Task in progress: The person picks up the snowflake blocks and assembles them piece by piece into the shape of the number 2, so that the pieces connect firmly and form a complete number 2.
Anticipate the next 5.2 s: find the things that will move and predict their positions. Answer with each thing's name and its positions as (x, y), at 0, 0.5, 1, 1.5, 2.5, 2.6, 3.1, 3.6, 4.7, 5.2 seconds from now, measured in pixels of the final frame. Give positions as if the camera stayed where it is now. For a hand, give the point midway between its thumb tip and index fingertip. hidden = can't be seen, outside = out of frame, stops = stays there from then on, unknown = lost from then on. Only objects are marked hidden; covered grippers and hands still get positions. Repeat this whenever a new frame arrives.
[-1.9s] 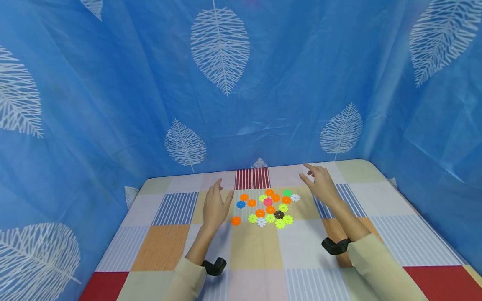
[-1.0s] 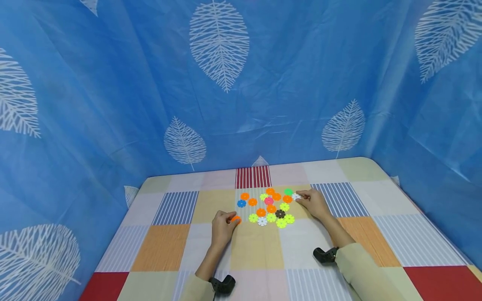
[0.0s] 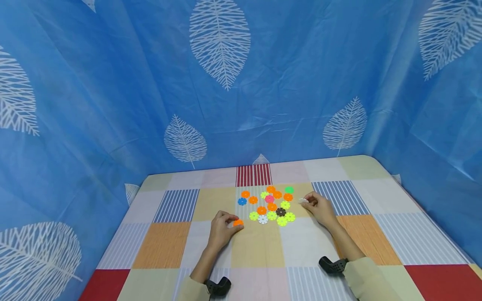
orange snowflake block: (238, 222) (253, 211) (269, 216) (269, 220) (259, 225) (259, 225) (260, 225) (261, 226) (257, 239) (257, 239)
white snowflake block: (304, 201) (292, 206) (281, 217) (278, 221) (266, 223) (265, 223) (267, 224) (267, 223) (261, 230) (260, 230)
yellow snowflake block: (290, 217) (290, 217) hidden hidden (292, 215) (288, 215) (277, 223) (275, 220) (267, 225) (266, 225)
left hand: (242, 224) (255, 210) (270, 215) (271, 218) (261, 222) stops
right hand: (306, 203) (292, 208) (283, 221) (280, 225) (292, 218) (288, 217) (279, 223) (278, 222) (286, 221) (281, 226)

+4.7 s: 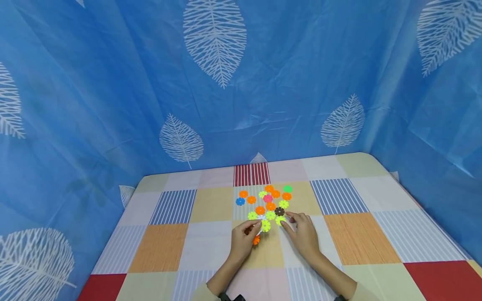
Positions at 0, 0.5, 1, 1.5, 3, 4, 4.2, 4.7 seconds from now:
yellow snowflake block: (265, 226) (265, 225) (265, 227) (266, 229) (255, 222) stops
yellow snowflake block: (279, 220) (275, 223) (273, 226) (272, 229) (263, 219) stops
right hand: (285, 220) (280, 226) (278, 230) (276, 232) (273, 214) (273, 217) (272, 217) (275, 213)

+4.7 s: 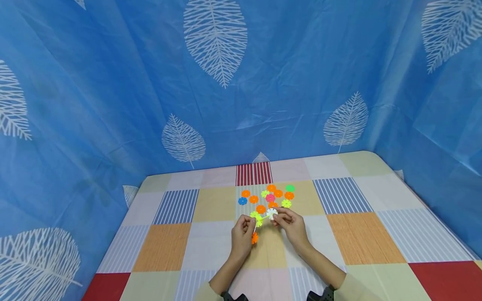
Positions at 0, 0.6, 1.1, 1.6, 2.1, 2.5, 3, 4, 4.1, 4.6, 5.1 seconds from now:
orange snowflake block: (255, 238) (253, 237) (256, 241) (255, 238) (261, 254) (256, 251) (258, 254) (258, 261) stops
white snowflake block: (255, 229) (254, 228) (256, 231) (255, 228) (257, 247) (252, 243) (254, 245) (256, 251) stops
yellow snowflake block: (258, 222) (258, 221) (261, 224) (258, 221) (254, 239) (249, 236) (250, 238) (254, 243) stops
yellow snowflake block: (264, 217) (265, 217) (267, 221) (263, 216) (256, 230) (249, 228) (251, 229) (255, 235) stops
white snowflake block: (271, 214) (272, 216) (273, 217) (269, 212) (259, 222) (252, 218) (254, 221) (260, 227) stops
yellow snowflake block: (255, 215) (255, 215) (255, 215) (255, 215) (255, 215) (256, 214) (263, 217) (264, 224) stops
right hand: (277, 212) (276, 213) (276, 215) (275, 211) (266, 217) (256, 214) (267, 219) (267, 224) (269, 220) (274, 217) (276, 216)

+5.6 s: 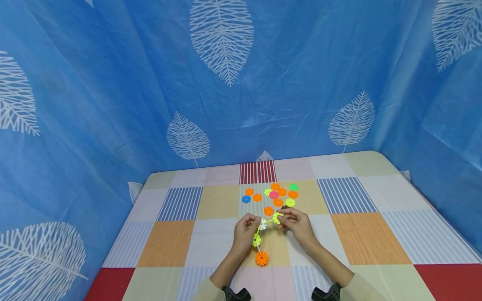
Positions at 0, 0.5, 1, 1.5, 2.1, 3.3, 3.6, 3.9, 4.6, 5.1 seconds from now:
orange snowflake block: (261, 258) (262, 259) (265, 256) (269, 265) stops
white snowflake block: (258, 249) (260, 250) (261, 248) (262, 260) stops
yellow snowflake block: (257, 240) (257, 241) (257, 240) (254, 252) stops
yellow snowflake block: (258, 232) (259, 233) (258, 231) (254, 243) stops
white snowflake block: (262, 225) (263, 226) (261, 224) (256, 235) stops
yellow snowflake block: (269, 221) (269, 222) (266, 220) (259, 228) stops
yellow snowflake block: (277, 218) (275, 220) (273, 215) (264, 221) stops
orange snowflake block: (269, 211) (269, 211) (269, 211) (269, 211) (273, 210) (271, 222) (272, 221) (273, 216) stops
right hand: (280, 216) (279, 217) (277, 214) (271, 214) (271, 212) (275, 225) (275, 224) (279, 218) (287, 210) (279, 216)

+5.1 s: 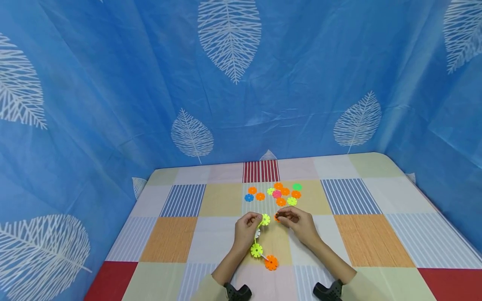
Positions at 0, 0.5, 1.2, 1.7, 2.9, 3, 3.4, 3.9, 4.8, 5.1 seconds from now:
orange snowflake block: (271, 263) (272, 263) (272, 264) (276, 261) (277, 261) (278, 262) (277, 261) (277, 263) (292, 260) (292, 260)
white snowflake block: (264, 258) (264, 258) (264, 258) (268, 256) (269, 257) (269, 258) (269, 256) (269, 261) (284, 260) (284, 260)
yellow snowflake block: (257, 250) (257, 251) (258, 251) (260, 251) (260, 252) (261, 252) (260, 252) (260, 257) (274, 260) (274, 260)
yellow snowflake block: (255, 241) (255, 242) (256, 242) (258, 242) (258, 244) (259, 244) (257, 243) (255, 250) (268, 253) (268, 253)
white snowflake block: (258, 232) (258, 233) (258, 234) (258, 234) (258, 235) (259, 235) (258, 235) (255, 243) (263, 246) (263, 247)
yellow snowflake block: (265, 220) (266, 220) (266, 219) (263, 220) (264, 220) (264, 220) (262, 219) (259, 226) (263, 231) (264, 230)
dark brown snowflake block: (282, 214) (275, 218) (274, 219) (270, 217) (271, 218) (270, 218) (269, 217) hidden hidden hidden
yellow snowflake block: (292, 201) (292, 201) (292, 201) (292, 201) (292, 201) (292, 201) (292, 201) (292, 199) (283, 215) (281, 216)
right hand: (282, 216) (278, 222) (276, 222) (281, 218) (282, 216) (281, 216) (279, 214) (285, 206) (285, 218) (284, 220)

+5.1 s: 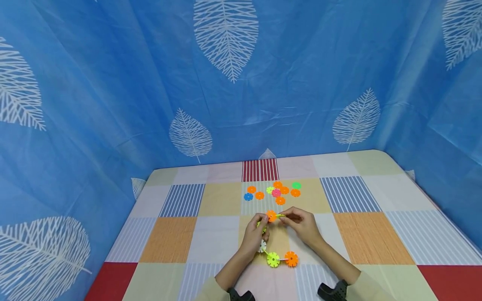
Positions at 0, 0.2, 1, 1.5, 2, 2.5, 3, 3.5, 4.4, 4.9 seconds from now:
orange snowflake block: (295, 192) (295, 192) (295, 192) (295, 193) (299, 204) (283, 216) (282, 217) (282, 217) (277, 213) (280, 216)
orange snowflake block: (280, 201) (280, 201) (280, 201) (280, 201) (280, 201) (280, 201) (280, 201) (280, 201) (288, 211) (287, 215)
right hand: (283, 219) (283, 219) (290, 201) (294, 194) (295, 205) (286, 214) (286, 217) (284, 201) (290, 214) (289, 215)

